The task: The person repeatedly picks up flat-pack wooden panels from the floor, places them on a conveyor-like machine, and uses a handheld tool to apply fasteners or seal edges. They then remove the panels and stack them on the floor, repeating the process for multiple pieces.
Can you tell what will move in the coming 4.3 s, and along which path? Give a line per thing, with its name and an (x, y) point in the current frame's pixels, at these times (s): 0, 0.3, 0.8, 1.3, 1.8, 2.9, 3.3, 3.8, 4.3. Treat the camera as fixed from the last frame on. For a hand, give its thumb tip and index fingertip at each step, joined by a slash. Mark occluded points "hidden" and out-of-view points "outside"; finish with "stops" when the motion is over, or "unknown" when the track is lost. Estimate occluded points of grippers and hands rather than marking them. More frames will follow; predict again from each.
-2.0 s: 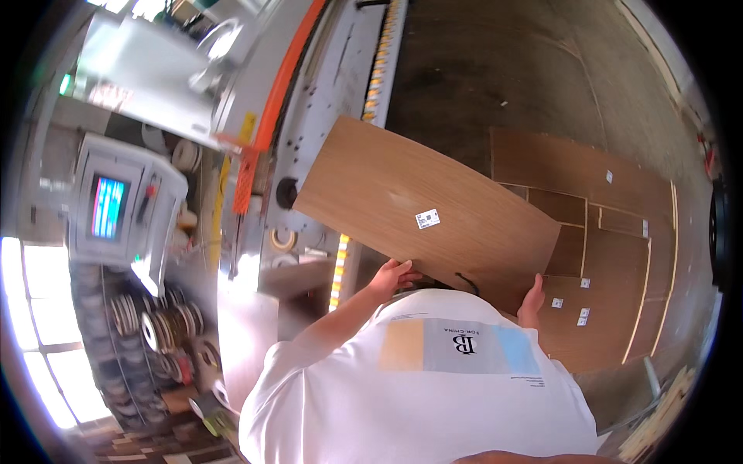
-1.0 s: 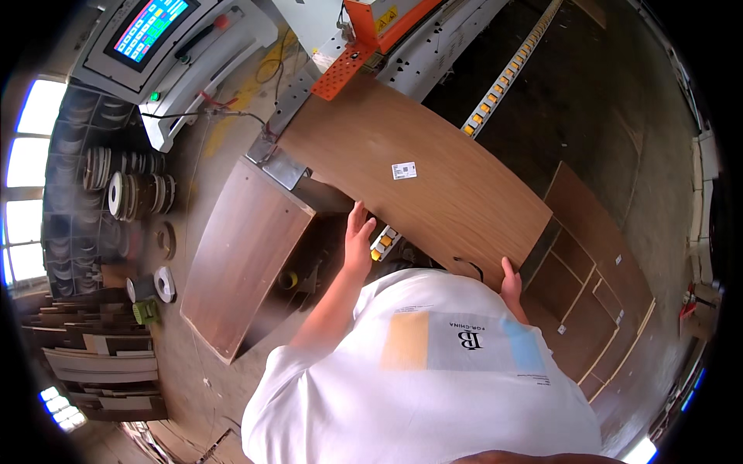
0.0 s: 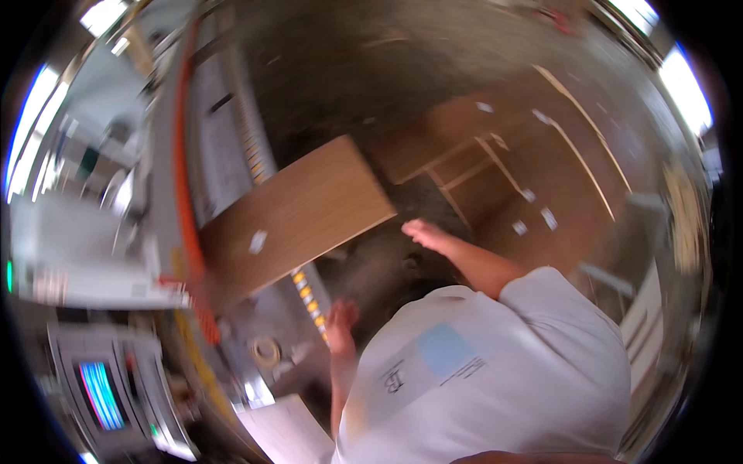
left hand: (340, 306)/(345, 302) (399, 322)/(399, 318) (417, 299)/(417, 298) (477, 355)/(474, 350) (488, 329)/(485, 330) (558, 281)/(555, 283) (579, 255)/(574, 257) (584, 214)/(581, 218) (583, 205)/(579, 211)
right hand: (405, 227)/(407, 235) (485, 309)/(486, 316) (504, 380)/(494, 384) (536, 381)/(530, 384) (565, 350)/(558, 351) (603, 221)/(599, 230) (603, 222)/(596, 228) (606, 221)/(599, 225) (600, 232)/(595, 237)

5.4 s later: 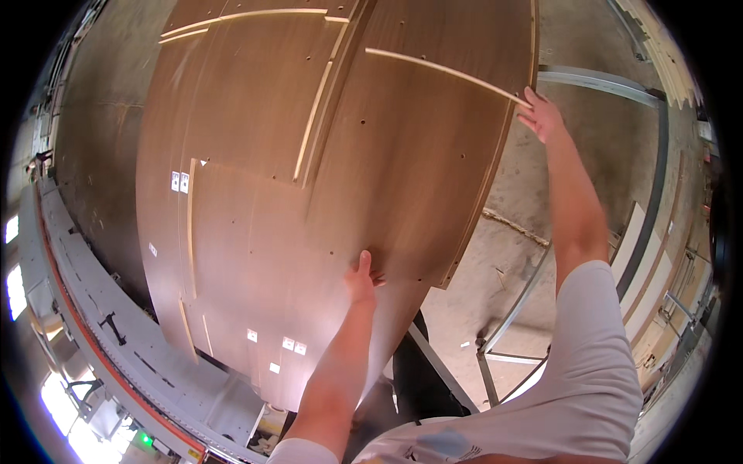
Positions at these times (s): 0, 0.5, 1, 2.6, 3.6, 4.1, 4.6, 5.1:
wide grooved brown wooden panel: (453, 35) (464, 58) (387, 303) (297, 453) outside (253, 458) (254, 456) outside
long grooved brown wooden panel: (406, 168) (392, 209) (344, 332) (374, 258) hidden hidden hidden hidden
left hand: (366, 249)/(371, 260) (361, 268)/(366, 273) (320, 352)/(330, 349) (301, 448)/(309, 447) outside outside outside outside
right hand: (527, 87)/(525, 93) (512, 145)/(512, 146) (456, 273)/(461, 273) (410, 324)/(432, 311) (288, 431)/(305, 417) (259, 443)/(271, 428) stops

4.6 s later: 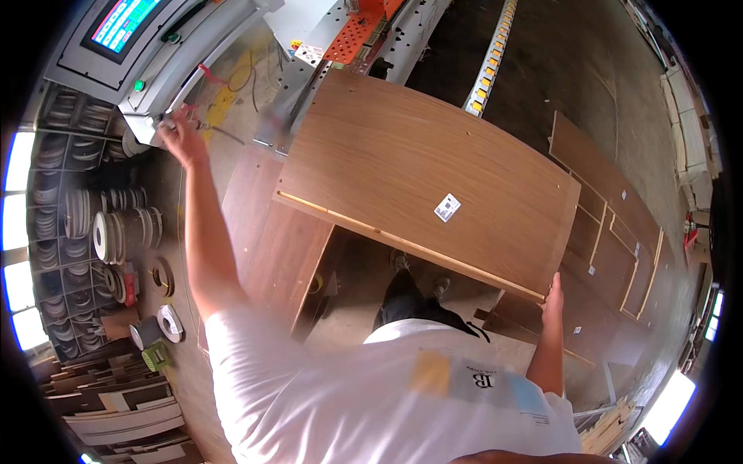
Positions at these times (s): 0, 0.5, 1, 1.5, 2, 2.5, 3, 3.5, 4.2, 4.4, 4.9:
wide grooved brown wooden panel: (432, 176) (426, 170) (435, 168) (432, 170) (421, 161) (430, 166) (431, 174) (430, 174) (446, 120) (453, 100) (557, 13)
air blow gun with long nozzle: (176, 121) (254, 204) (446, 295) (364, 324) (272, 315) (340, 253) (366, 297) (358, 236) (387, 149) (418, 174) (431, 262)
left hand: (180, 112)/(182, 111) (260, 211)/(247, 208) (442, 304)/(439, 291) (372, 333)/(359, 320) (282, 317)/(272, 317) (354, 253)/(350, 259) (376, 308)/(372, 302) (375, 233)/(369, 222) (405, 148)/(399, 141) (431, 184)/(415, 171) (431, 272)/(420, 259)
right hand: (559, 274)/(547, 274) (550, 271)/(543, 269) (558, 280)/(541, 272) (552, 275)/(533, 270) (544, 262)/(535, 261) (557, 268)/(548, 265) (542, 272)/(530, 270) (528, 266)/(521, 259) (552, 193)/(543, 193) (571, 186)/(563, 179) (463, 346)/(459, 350)

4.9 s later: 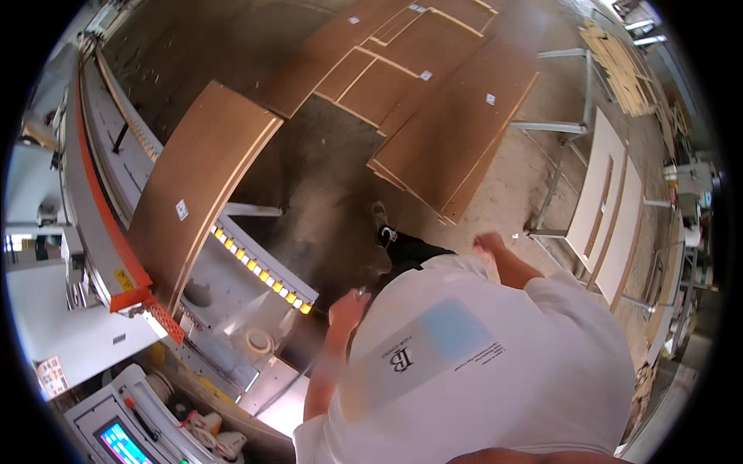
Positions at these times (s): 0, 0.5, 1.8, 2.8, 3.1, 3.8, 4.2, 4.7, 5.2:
long grooved brown wooden panel: (455, 133) (455, 133) (455, 133) (457, 134) (457, 124) (463, 109) (423, 124) (350, 210) (336, 225)
air blow gun with long nozzle: (361, 291) (400, 234) (201, 423) hidden hidden hidden hidden hidden (204, 417)
left hand: (368, 296)/(357, 299) (408, 239)/(395, 241) (200, 417)/(199, 421) (390, 269)/(386, 265) (391, 282)/(387, 281) (410, 181)/(409, 188) (343, 188)/(340, 193) (241, 334)/(244, 339) (314, 308)/(292, 304)
right hand: (475, 243)/(479, 247) (488, 272)/(483, 274) (422, 219)/(424, 221) (453, 204)/(464, 216) (456, 209)/(464, 220) (468, 196)/(455, 211) (466, 162)/(449, 179) (457, 162)/(454, 180) (450, 162)/(448, 172)

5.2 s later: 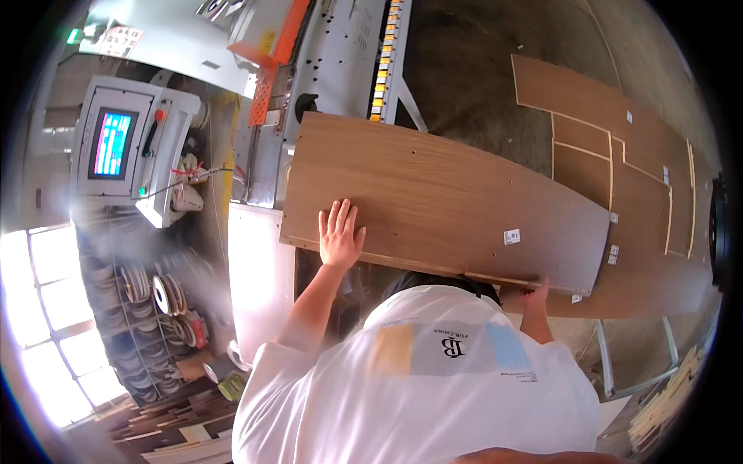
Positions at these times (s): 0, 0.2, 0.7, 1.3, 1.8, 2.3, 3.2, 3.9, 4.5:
long grooved brown wooden panel: (447, 203) (454, 207) (438, 170) (429, 151) (454, 111) outside stops
long narrow brown wooden panel: hidden hidden hidden hidden hidden (594, 290) (572, 294) (604, 309) (619, 316)
left hand: (363, 229)/(355, 208) (360, 228)/(352, 206) (322, 188)/(311, 171) (305, 160)/(292, 148) (312, 114)/(303, 102) (347, 93)/(346, 84) (411, 280)/(410, 277) (492, 300)/(489, 295) (496, 278)/(491, 274)
right hand: (547, 277)/(537, 277) (559, 282)/(550, 283) (550, 234)/(543, 237) (523, 210)/(522, 214) (523, 161)/(525, 164) (477, 210)/(482, 215) (502, 300)/(491, 303) (520, 327)/(507, 314) (527, 306)/(511, 298)

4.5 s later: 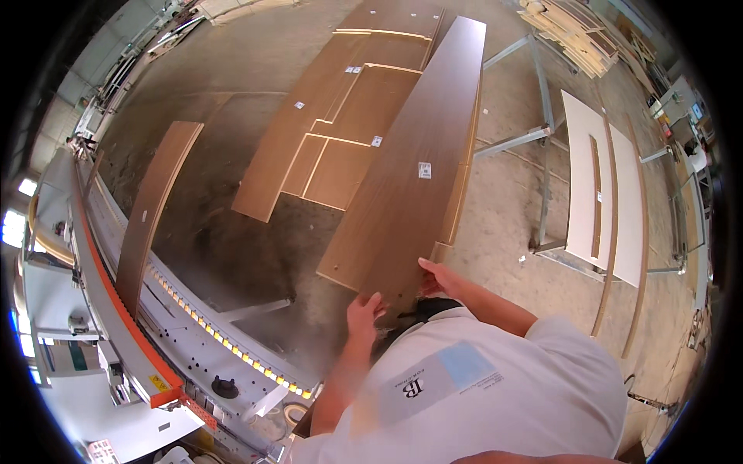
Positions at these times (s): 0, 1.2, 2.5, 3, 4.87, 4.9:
long narrow brown wooden panel: (420, 162) (331, 271) (267, 295) (265, 306) (199, 184) (199, 184)
left hand: (378, 295)/(376, 298) (292, 381)/(273, 384) (242, 392)/(235, 400) (245, 397)/(239, 406) (294, 296)/(296, 293) (307, 295)/(308, 291)
right hand: (421, 260)/(416, 273) (413, 206)/(417, 220) (358, 182)/(360, 170) (330, 184)/(341, 188) (368, 275)/(378, 276) (376, 275)/(385, 277)

